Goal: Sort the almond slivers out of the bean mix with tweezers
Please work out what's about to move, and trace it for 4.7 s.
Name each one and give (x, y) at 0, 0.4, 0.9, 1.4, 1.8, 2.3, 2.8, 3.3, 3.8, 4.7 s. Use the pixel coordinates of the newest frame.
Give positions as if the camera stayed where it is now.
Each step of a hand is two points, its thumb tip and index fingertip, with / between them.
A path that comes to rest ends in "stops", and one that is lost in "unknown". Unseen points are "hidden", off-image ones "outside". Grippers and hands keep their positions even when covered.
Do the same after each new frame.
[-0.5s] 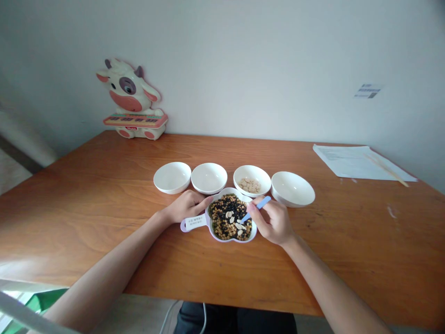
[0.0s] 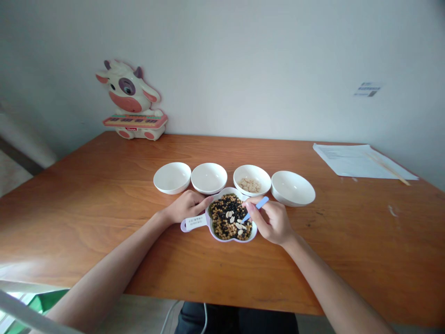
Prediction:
light blue tweezers: (256, 208) (253, 208) (255, 207) (256, 209) (255, 208) (282, 187) (275, 189) (254, 208) (254, 214) (250, 211)
almond sliver: hidden hidden (243, 226) (243, 226) (244, 224) (257, 182) hidden hidden hidden hidden
right hand: (248, 207)/(244, 209) (245, 209)/(241, 210) (248, 206)/(242, 207) (248, 208)/(244, 209) (249, 207)/(243, 209) (278, 185)/(270, 184) (270, 188)/(263, 185) (250, 206)/(248, 215) (250, 212)/(248, 218) (248, 210)/(242, 216)

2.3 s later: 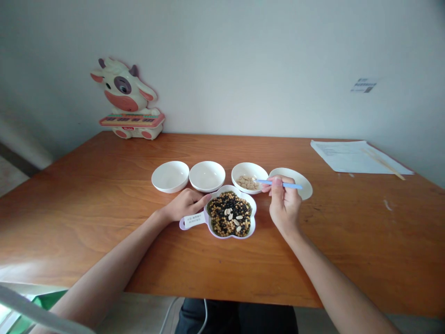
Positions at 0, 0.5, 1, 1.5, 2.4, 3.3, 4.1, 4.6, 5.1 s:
light blue tweezers: (279, 184) (273, 185) (252, 205) (251, 211) (248, 208) (275, 185) (267, 183) stops
almond sliver: (239, 217) (239, 217) (239, 217) (239, 217) (237, 215) (251, 186) hidden hidden hidden
right hand: (275, 182)/(268, 181) (267, 185)/(260, 182) (247, 203)/(246, 212) (248, 209)/(246, 215) (246, 207)/(240, 213) (274, 183)/(264, 182) (263, 183)/(258, 180) (263, 185)/(258, 177) (262, 187)/(257, 179)

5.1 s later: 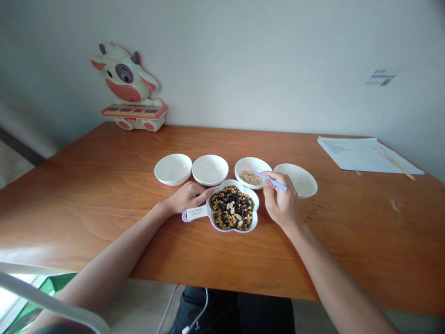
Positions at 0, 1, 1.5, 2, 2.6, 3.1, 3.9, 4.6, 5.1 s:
light blue tweezers: (271, 181) (262, 190) (251, 195) (249, 195) (249, 196) (248, 200) (251, 197) (255, 187) (257, 187)
right hand: (266, 182)/(262, 174) (254, 192)/(251, 189) (247, 196)/(244, 195) (245, 197)/(242, 195) (245, 199)/(243, 198) (244, 202)/(242, 204) (247, 198)/(244, 198) (251, 190)/(251, 186) (250, 189)/(247, 185)

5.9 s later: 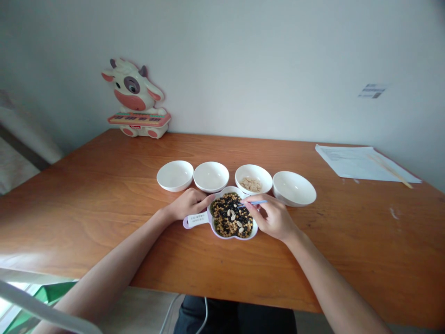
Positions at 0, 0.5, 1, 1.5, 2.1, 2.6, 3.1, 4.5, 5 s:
light blue tweezers: (253, 203) (250, 205) (250, 205) (259, 199) (276, 186) (251, 203) (251, 209) (247, 213) (287, 188)
almond sliver: (235, 205) (235, 205) (236, 205) (243, 195) hidden hidden hidden hidden hidden
almond sliver: (241, 230) (241, 230) (241, 230) (241, 230) (241, 230) (241, 230) (241, 230) (241, 230) (261, 191)
right hand: (248, 207)/(244, 205) (244, 209)/(240, 206) (244, 208)/(241, 206) (253, 200)/(248, 197) (268, 187)/(264, 180) (247, 204)/(244, 204) (245, 210)/(245, 215) (238, 214)/(245, 220) (277, 186)/(275, 188)

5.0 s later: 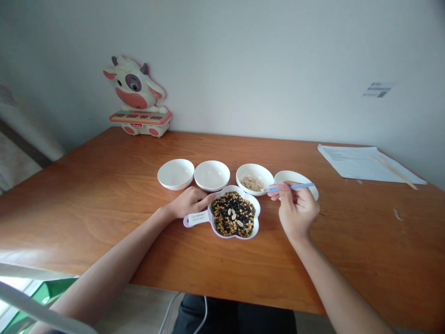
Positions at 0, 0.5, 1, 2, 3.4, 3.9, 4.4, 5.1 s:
light blue tweezers: (289, 187) (282, 184) (275, 185) (250, 207) (285, 182) (282, 180) (258, 194) (251, 205)
almond sliver: (239, 223) (239, 223) (239, 223) (240, 223) (259, 181) hidden hidden hidden
right hand: (278, 185)/(277, 187) (275, 183)/(272, 174) (265, 188)/(269, 177) (245, 208)/(245, 209) (279, 181)/(275, 178) (275, 183)/(274, 172) (254, 195)/(250, 192) (245, 205)/(247, 208)

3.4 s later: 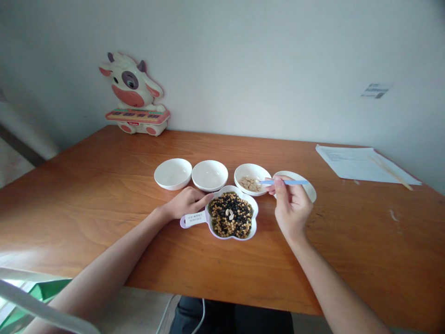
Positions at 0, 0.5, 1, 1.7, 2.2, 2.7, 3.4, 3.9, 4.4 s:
light blue tweezers: (283, 183) (280, 181) (256, 194) (249, 205) stops
right hand: (277, 182)/(273, 179) (273, 184)/(272, 172) (252, 195)/(248, 192) (242, 206)/(245, 209) (245, 205)/(245, 209) (244, 207)/(242, 210) (245, 207)/(240, 208) stops

